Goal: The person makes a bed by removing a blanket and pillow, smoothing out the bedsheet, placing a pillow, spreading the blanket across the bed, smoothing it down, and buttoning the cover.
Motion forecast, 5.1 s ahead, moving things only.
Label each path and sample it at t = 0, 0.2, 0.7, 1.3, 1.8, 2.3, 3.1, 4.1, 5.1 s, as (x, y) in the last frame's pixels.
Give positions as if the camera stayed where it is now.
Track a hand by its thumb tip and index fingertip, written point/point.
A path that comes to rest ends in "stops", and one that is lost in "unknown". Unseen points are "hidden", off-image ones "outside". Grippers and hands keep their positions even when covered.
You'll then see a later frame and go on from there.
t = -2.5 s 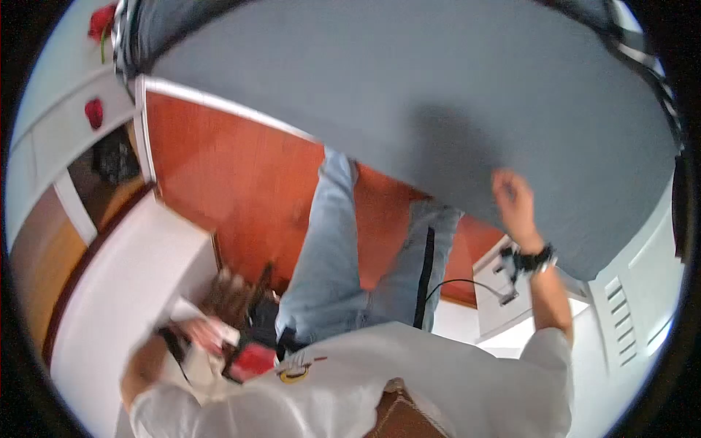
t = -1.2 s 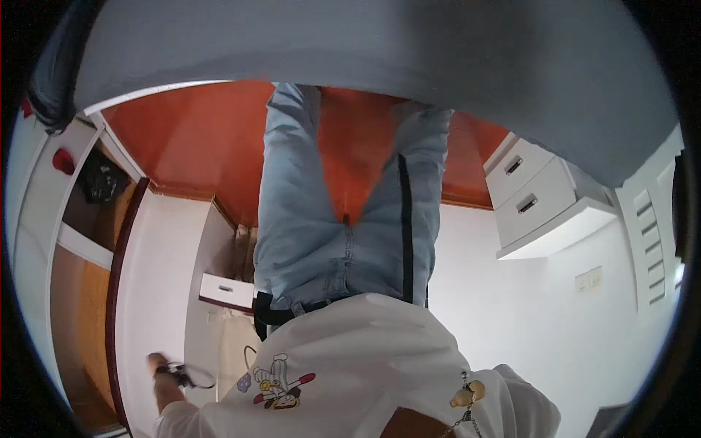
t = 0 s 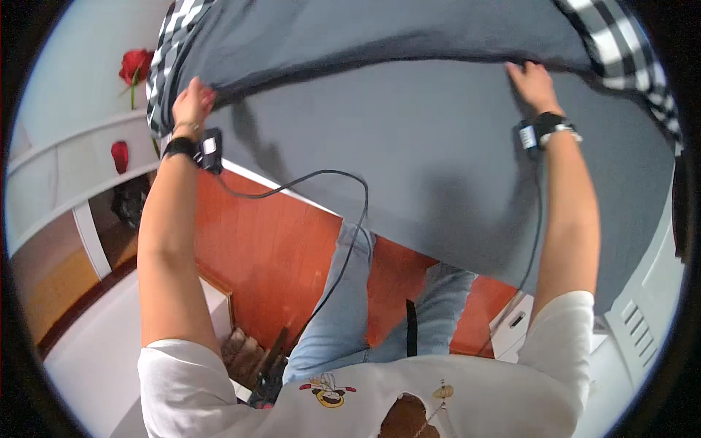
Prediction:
black-and-white checked duvet with grey underside: (394, 24) (352, 23) (352, 23) outside outside stops
left hand: (195, 74)/(205, 80) (151, 164)/(160, 166) (192, 137)/(212, 139) outside (233, 75)/(220, 60) (188, 152)/(182, 156) (208, 168)/(218, 170) (196, 144)/(210, 143) (191, 104)/(178, 104)
right hand: (511, 64)/(524, 62) (277, 119)/(283, 103) (338, 87)/(343, 64) (370, 120)/(369, 92) (368, 118)/(368, 88) (364, 115)/(361, 84) (363, 114)/(359, 82) (367, 112)/(366, 81) (348, 114)/(348, 82)

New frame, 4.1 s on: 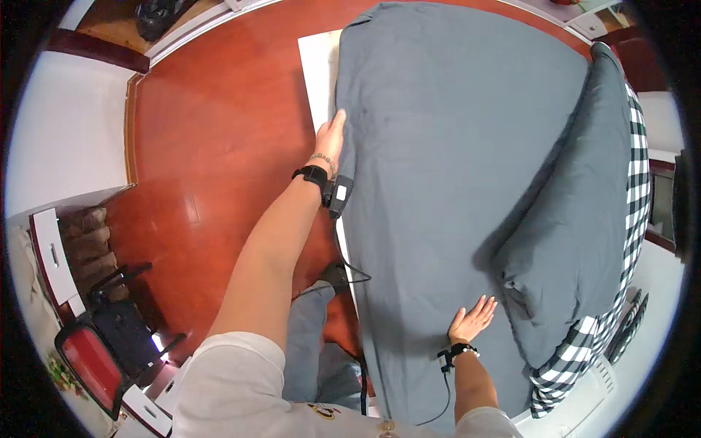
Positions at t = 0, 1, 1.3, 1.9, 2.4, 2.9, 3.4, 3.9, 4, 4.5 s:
black-and-white checked duvet with grey underside: (580, 219) (580, 219) (580, 219) (580, 219) (580, 219) (580, 219) (580, 219) (580, 219) (580, 219) (609, 283)
left hand: (342, 109)/(345, 123) (405, 85)/(395, 58) (456, 323)/(474, 307) (494, 326)/(514, 308) (499, 353)/(516, 345) (484, 385)/(502, 375) (484, 381)/(503, 373) (512, 401)/(512, 392) (514, 406)/(520, 402) (600, 361)/(610, 356)
right hand: (464, 305)/(486, 294) (466, 307)/(487, 293) (386, 370)/(399, 357) (409, 429)/(414, 427) (500, 375)/(512, 371) (474, 427)/(478, 427) (476, 427)/(480, 430) (473, 429)/(476, 432) stops

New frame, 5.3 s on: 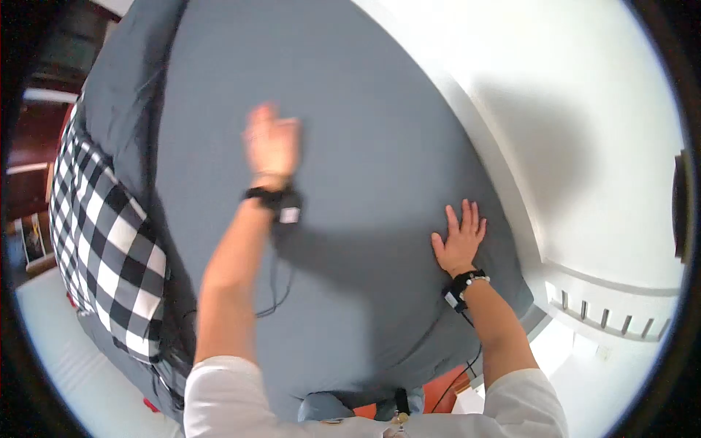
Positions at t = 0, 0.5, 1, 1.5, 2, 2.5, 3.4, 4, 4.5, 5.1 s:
black-and-white checked duvet with grey underside: (109, 208) (109, 208) (109, 208) (109, 208) (95, 261) (291, 328) (334, 336) (378, 349) (316, 337) (196, 403)
left hand: (291, 123)/(281, 117) (296, 161)/(279, 140) (478, 361)/(484, 342) (166, 306)/(130, 278) outside (492, 423)/(486, 409) (509, 419)/(499, 408) (504, 373)/(500, 356) (389, 435)/(387, 426) outside
right hand: (436, 231)/(451, 203) (434, 229)/(447, 203) (501, 299)/(510, 282) (398, 306)/(428, 261) (408, 320)/(443, 271) (543, 363)/(530, 344) (504, 227)/(512, 193) (509, 265)/(522, 225) (515, 288)/(518, 263) outside

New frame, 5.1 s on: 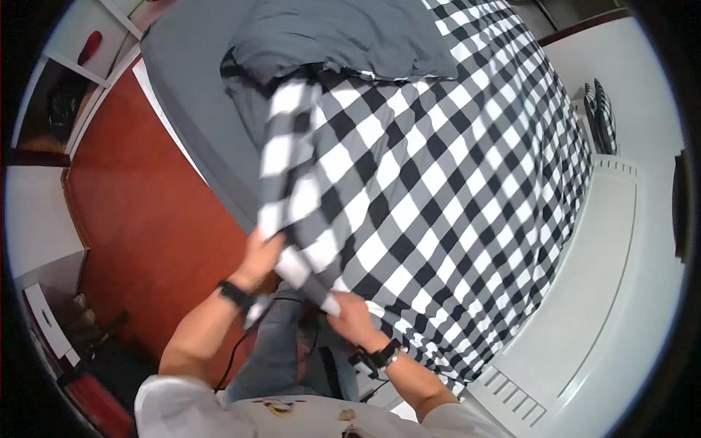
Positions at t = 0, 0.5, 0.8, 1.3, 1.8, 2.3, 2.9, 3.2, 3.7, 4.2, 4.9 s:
black-and-white checked duvet with grey underside: (427, 175) (411, 140) (333, 46) outside outside (267, 51) (223, 56) (280, 63) (417, 134) stops
left hand: (286, 231)/(290, 215) (270, 246)/(267, 243) (244, 252)/(245, 252) (97, 63)/(112, 66) (118, 28)/(127, 30) (130, 48)/(132, 59) (128, 33)/(125, 41) (137, 53)/(140, 59) (133, 71)/(132, 74) outside outside
right hand: (330, 308)/(328, 288) (341, 242)/(339, 245) (314, 33)/(305, 48) (128, 63)/(138, 49) (113, 67)/(115, 56) (140, 105)/(141, 111) (215, 193)/(224, 194) (227, 214)/(231, 219) (172, 2)/outside (158, 14)/outside outside

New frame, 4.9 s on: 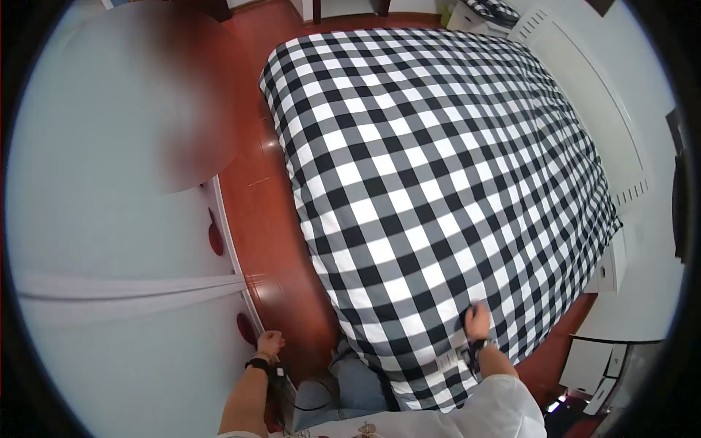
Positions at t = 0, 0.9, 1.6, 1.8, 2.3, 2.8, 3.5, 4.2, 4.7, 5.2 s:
black-and-white checked duvet with grey underside: (444, 186) (444, 186) (444, 186) (444, 186) (444, 186) (444, 186) (493, 70) (510, 76) (522, 61) (530, 67)
left hand: (279, 329)/(280, 331) (263, 77)/(259, 79) (277, 39)/(272, 39) (281, 42)/(278, 45) (308, 6)/(307, 9) (381, 4)/(378, 5) (481, 43)/(472, 47) (485, 44)/(480, 48) (515, 35)/(511, 37) (521, 40)/(519, 48)
right hand: (469, 308)/(472, 306) (333, 154)/(362, 142) (291, 36)/(310, 39) (291, 36)/(312, 41) (292, 40)/(312, 48) (391, 33)/(381, 42) (404, 41)/(405, 43) (439, 48)/(436, 49) (502, 51)/(509, 60) (486, 42)/(497, 52)

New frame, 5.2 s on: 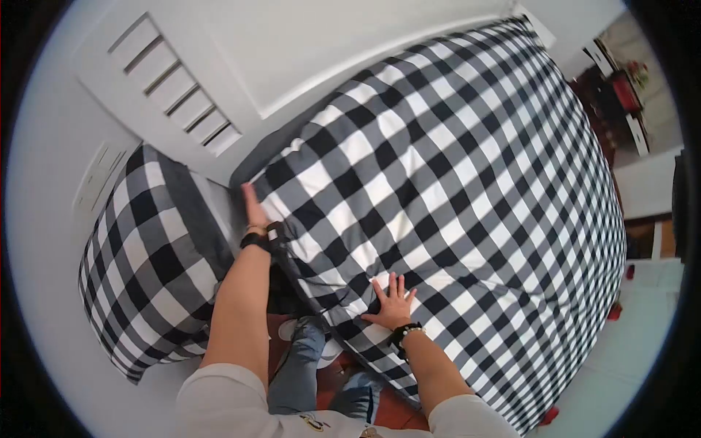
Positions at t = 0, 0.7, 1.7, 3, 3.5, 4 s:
black-and-white checked duvet with grey underside: (460, 208) (452, 203) (440, 191) (427, 131) stops
left hand: (242, 181)/(254, 178) (232, 186)/(228, 195) (242, 144)/(238, 138) (312, 171)/(297, 139) (317, 170)/(302, 137) (311, 167)/(301, 133)
right hand: (363, 315)/(372, 278) (361, 314)/(374, 276) (358, 317)/(355, 290) (372, 80)/(401, 69) (351, 80)/(372, 62) (302, 153)/(312, 129)

